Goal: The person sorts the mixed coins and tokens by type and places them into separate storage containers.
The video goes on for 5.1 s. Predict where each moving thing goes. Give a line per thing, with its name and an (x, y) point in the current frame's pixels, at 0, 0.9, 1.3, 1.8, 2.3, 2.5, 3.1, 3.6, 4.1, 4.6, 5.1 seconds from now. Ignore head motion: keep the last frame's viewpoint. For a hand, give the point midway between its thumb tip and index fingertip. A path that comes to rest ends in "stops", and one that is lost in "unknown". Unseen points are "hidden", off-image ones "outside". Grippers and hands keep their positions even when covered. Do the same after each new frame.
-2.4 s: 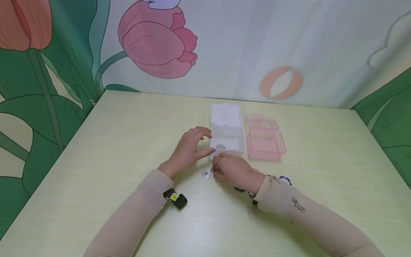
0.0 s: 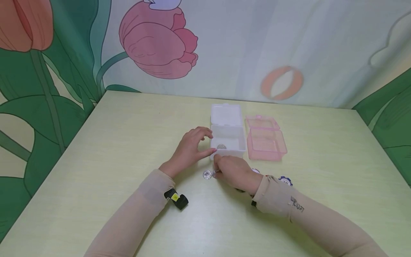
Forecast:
silver coin: (214, 173) (218, 165) (219, 156) (221, 144) (222, 140) (220, 140) (219, 144) stops
right hand: (215, 170) (218, 162) (220, 153) (222, 142) (222, 138) (219, 139) stops

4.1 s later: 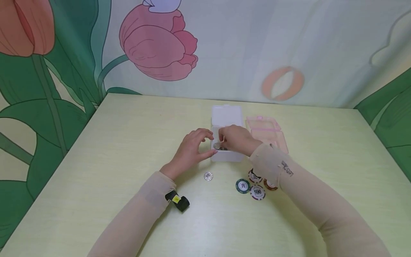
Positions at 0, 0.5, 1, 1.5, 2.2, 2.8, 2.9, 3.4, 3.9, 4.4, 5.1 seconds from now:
right hand: (220, 143) (219, 142) (220, 141) (220, 145) (215, 161) (212, 171) stops

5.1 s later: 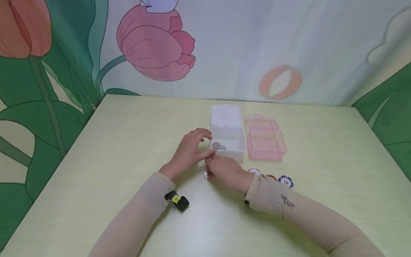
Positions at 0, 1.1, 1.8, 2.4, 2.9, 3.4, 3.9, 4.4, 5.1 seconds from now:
silver coin: (207, 175) (212, 176) (219, 166) (221, 154) (219, 145) (217, 142) (218, 146) (218, 145) (216, 149)
right hand: (209, 171) (211, 173) (218, 163) (221, 151) (219, 142) stops

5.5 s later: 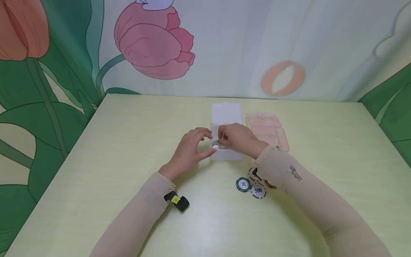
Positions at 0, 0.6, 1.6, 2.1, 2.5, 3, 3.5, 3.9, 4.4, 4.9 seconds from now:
green poker chip: (243, 184) (243, 184) (243, 184) (243, 184) (243, 184) (244, 185) (244, 185) (243, 184) (243, 177) (248, 171)
left hand: (213, 143) (214, 143) (241, 166) (243, 174) (240, 178) (240, 180) (240, 181) (239, 180) (238, 174) (242, 168)
right hand: (219, 140) (232, 136) (268, 132) (276, 135) (275, 139) stops

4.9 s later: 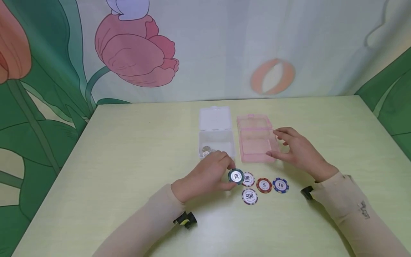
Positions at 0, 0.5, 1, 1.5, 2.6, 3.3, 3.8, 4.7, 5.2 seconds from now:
green poker chip: (236, 176) (239, 162) (247, 151) (251, 145) (249, 151) stops
left hand: (231, 174) (235, 161) (242, 150) (246, 145) (247, 142) (247, 156) (246, 179) (248, 194) (246, 193)

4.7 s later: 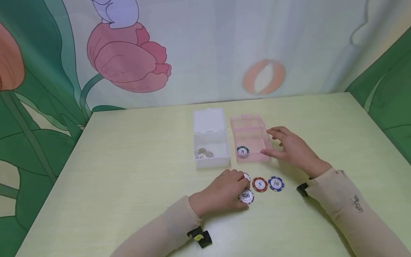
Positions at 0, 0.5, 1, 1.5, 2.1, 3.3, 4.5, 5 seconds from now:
white and purple 500 poker chip: (246, 196) (245, 197) (245, 198) (245, 197) (247, 188) (244, 147) stops
left hand: (243, 193) (242, 192) (242, 194) (242, 192) (244, 183) (242, 146) (242, 138) (241, 138)

